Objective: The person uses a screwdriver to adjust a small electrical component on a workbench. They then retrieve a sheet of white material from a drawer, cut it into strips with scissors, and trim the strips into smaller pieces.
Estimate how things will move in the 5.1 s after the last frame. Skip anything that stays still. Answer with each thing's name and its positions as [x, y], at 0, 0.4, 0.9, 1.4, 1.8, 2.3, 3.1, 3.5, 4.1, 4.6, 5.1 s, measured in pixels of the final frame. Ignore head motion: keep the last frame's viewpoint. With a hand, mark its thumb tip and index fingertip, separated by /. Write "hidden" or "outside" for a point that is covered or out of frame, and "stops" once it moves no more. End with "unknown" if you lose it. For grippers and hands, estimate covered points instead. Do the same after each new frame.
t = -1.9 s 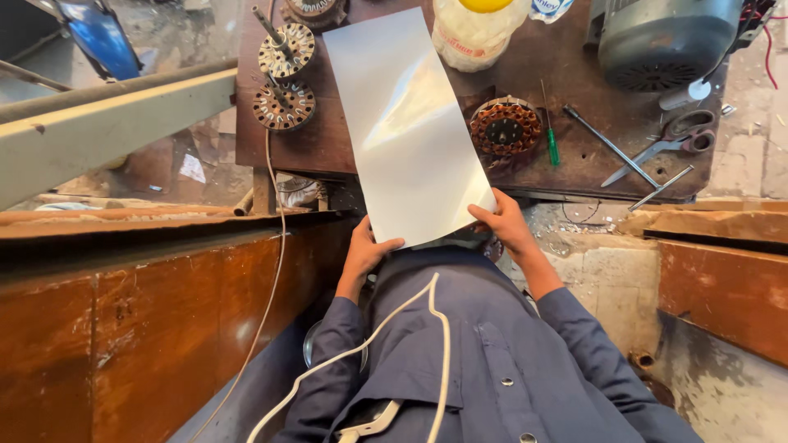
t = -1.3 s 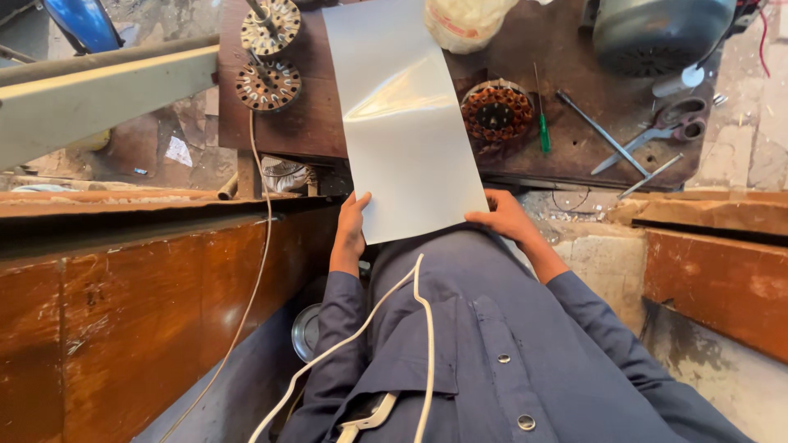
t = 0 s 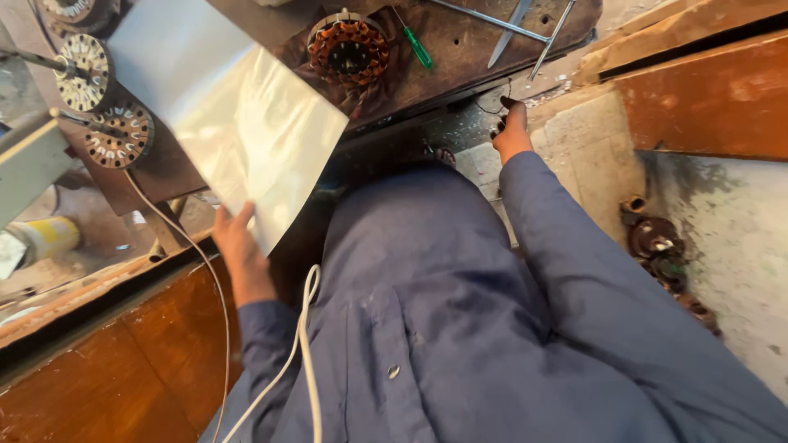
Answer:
large glossy white sheet: [232, 113] [215, 122] [191, 104] [194, 134] [202, 150] [197, 148] [199, 153] [201, 192] [208, 219] [212, 232] [373, 260]
wooden drawer: hidden [456, 104] [474, 142] [484, 144] stops
blue-printed white paper: hidden hidden [497, 117] [497, 117] [449, 130] [412, 133] [427, 145] [444, 134] [451, 129] [435, 140] [457, 132]
left hand: [252, 204]/[239, 192] [206, 214]/[194, 202] [179, 203]/[174, 188] [179, 234]/[171, 215] [170, 240]/[160, 221] [147, 210]/[138, 190] [160, 236]/[156, 216] [146, 268]/[135, 245] [158, 297]/[146, 277] [158, 303]/[142, 278] [369, 292]/[399, 270]
right hand: [502, 84]/[502, 90] [518, 87]/[506, 100] [530, 193]/[519, 210] [547, 169]/[556, 169] [454, 110]/[488, 93] [408, 164]/[426, 145] [440, 120]/[444, 122] [471, 104]/[481, 95] [516, 80]/[515, 73] [474, 105]/[492, 110] [515, 122]/[512, 125]

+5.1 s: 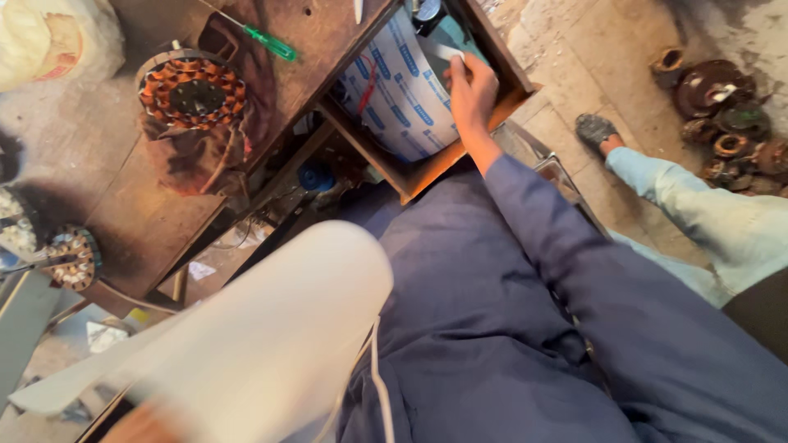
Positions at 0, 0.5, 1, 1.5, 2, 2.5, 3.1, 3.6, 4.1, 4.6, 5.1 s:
large glossy white sheet: [252, 351] [428, 121] [427, 77] [394, 93] [402, 84] hidden hidden hidden hidden hidden hidden
wooden drawer: [425, 98] [425, 98] [425, 98] [432, 99] [436, 84] hidden hidden hidden hidden hidden hidden
narrow white strip: [446, 53] [520, 49] [507, 67] [495, 83] [484, 98] [376, 122] [295, 194] [265, 194] [192, 205] [186, 204] [176, 209]
scissors with reddish handles: hidden outside outside outside outside outside outside outside outside [398, 67] [255, 175]
left hand: [256, 391]/[276, 359] [381, 100]/[379, 83] [373, 75]/[358, 81] [394, 179]/[367, 175] [402, 164]/[391, 158] [344, 176]/[286, 127] [294, 177]/[299, 186] [252, 187]/[252, 168] [155, 230]/[131, 231] [178, 237]/[184, 255] [181, 174]/[160, 177]
right hand: [454, 51]/[454, 54] [567, 99]/[543, 89] [413, 97]/[411, 89] [393, 81]/[399, 79] [519, 107]/[503, 111] [414, 95]/[405, 109] outside outside outside [423, 151]/[417, 126] [302, 201]/[312, 195]

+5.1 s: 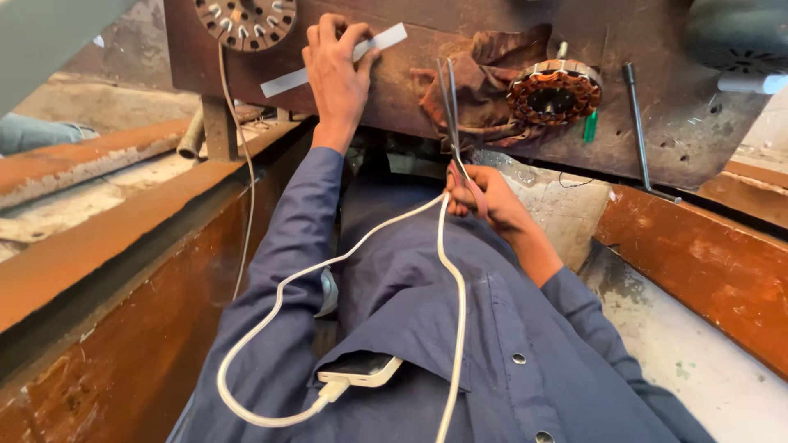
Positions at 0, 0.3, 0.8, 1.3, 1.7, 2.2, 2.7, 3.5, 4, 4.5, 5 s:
narrow white strip: [335, 62] [338, 90] [346, 100] [359, 151] [364, 135] [361, 122] [368, 133] [305, 107] [302, 103] [304, 106] [313, 109]
scissors with reddish handles: [454, 141] [440, 141] [430, 127] [415, 92] [412, 85] [410, 94] [381, 120] [316, 82] [308, 77] [310, 77] [323, 84]
left hand: [377, 50]/[365, 32] [380, 82]/[347, 50] [360, 92]/[265, 106] [374, 150]/[366, 141] [361, 142]/[348, 115] [357, 125]/[359, 114] [368, 79]/[375, 103] [305, 35]/[310, 65] [295, 29]/[302, 58] [297, 29]/[304, 59] [308, 35]/[317, 64]
right hand: [452, 189]/[452, 188] [438, 169]/[437, 180] [415, 166]/[422, 165] [386, 128]/[397, 119] [382, 121]/[398, 112] [388, 136]/[400, 133] [408, 169]/[417, 145] [510, 125]/[584, 101] [532, 127]/[565, 92] [511, 144]/[549, 94] [529, 134]/[536, 133]

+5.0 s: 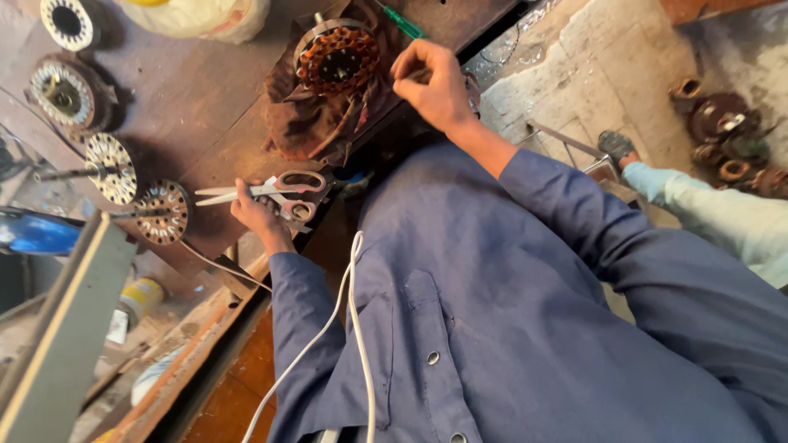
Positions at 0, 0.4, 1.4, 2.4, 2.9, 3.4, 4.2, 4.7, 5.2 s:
narrow white strip: [281, 209] [322, 190] [294, 196] [286, 171] [288, 170] [287, 176] [279, 178] [276, 176] [283, 174]
scissors with reddish handles: [268, 191] [299, 177] [311, 164] [323, 181] stops
left hand: [233, 176]/[255, 184] [282, 168]/[305, 170] [259, 193]/[263, 177] [279, 169]/[279, 165] [279, 166]/[280, 164] [279, 167]/[279, 166] [273, 166]/[266, 167] [271, 166]/[264, 166] [276, 171]/[281, 170]
right hand: [391, 83]/[394, 76] [341, 185]/[325, 162] [324, 197]/[334, 179] [341, 213]/[360, 204] stops

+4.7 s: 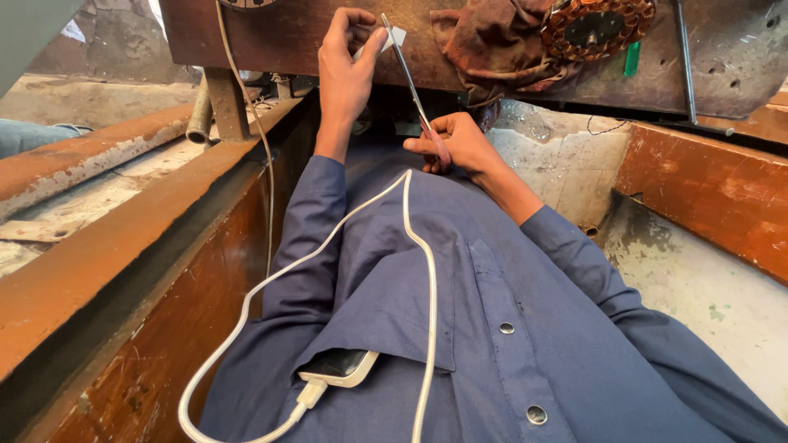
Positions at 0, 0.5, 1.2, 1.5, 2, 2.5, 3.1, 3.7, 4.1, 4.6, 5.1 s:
narrow white strip: [373, 46] [379, 50] [378, 48] [376, 48] [370, 30] [368, 49] [378, 48] [381, 47] [372, 46] outside [449, 35]
scissors with reddish handles: [415, 96] [413, 96] [410, 95] [413, 94] [412, 96] [413, 97] [412, 96] [413, 95] [423, 91] [644, 157] [673, 75]
left hand: [381, 32]/[370, 23] [377, 41]/[379, 44] [377, 38]/[380, 42] [372, 36]/[376, 42] [368, 27]/[362, 26] [382, 45]/[378, 30] [376, 49]/[378, 33] [378, 48]/[380, 32] [370, 47]/[368, 31] outside outside
right hand: [407, 143]/[426, 148] [405, 145]/[424, 147] [403, 144]/[422, 147] [404, 143]/[424, 147] [405, 142]/[425, 150] [406, 147]/[426, 150] [404, 143]/[423, 149] [405, 143]/[423, 149] [415, 144]/[432, 146] [607, 187]/[611, 190] [602, 115]/[616, 132]

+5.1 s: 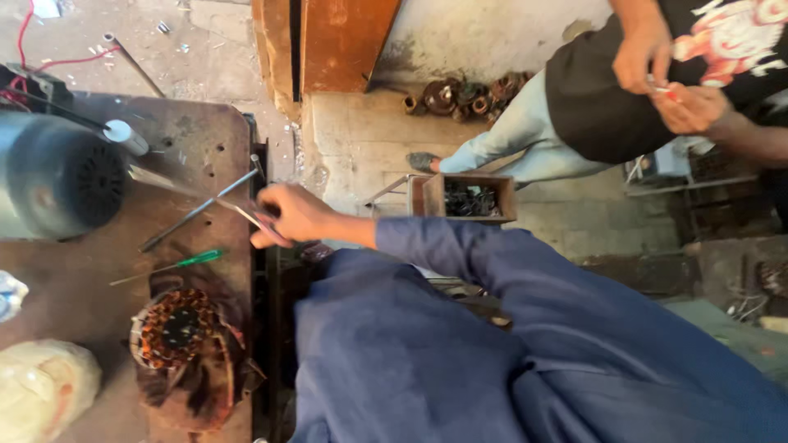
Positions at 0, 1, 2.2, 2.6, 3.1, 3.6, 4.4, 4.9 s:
narrow white strip: [212, 397] [324, 256] [293, 203] [284, 204] [290, 187] hidden hidden hidden
scissors with reddish handles: [219, 202] hidden [293, 173] [285, 179] [304, 141] [273, 164] [309, 155] [206, 324]
left hand: [156, 349]/[131, 343] [282, 253]/[281, 247] [265, 311]/[288, 306] [256, 419]/outside [268, 419]/outside [265, 433]/outside [260, 438]/[246, 439] outside
right hand: [262, 243]/[276, 223] [355, 265]/[344, 253] [293, 198]/[300, 191] [276, 195]/[285, 191] [302, 181]/[312, 174] [260, 193]/[273, 187] [299, 182]/[301, 178] [254, 352]/[240, 337]

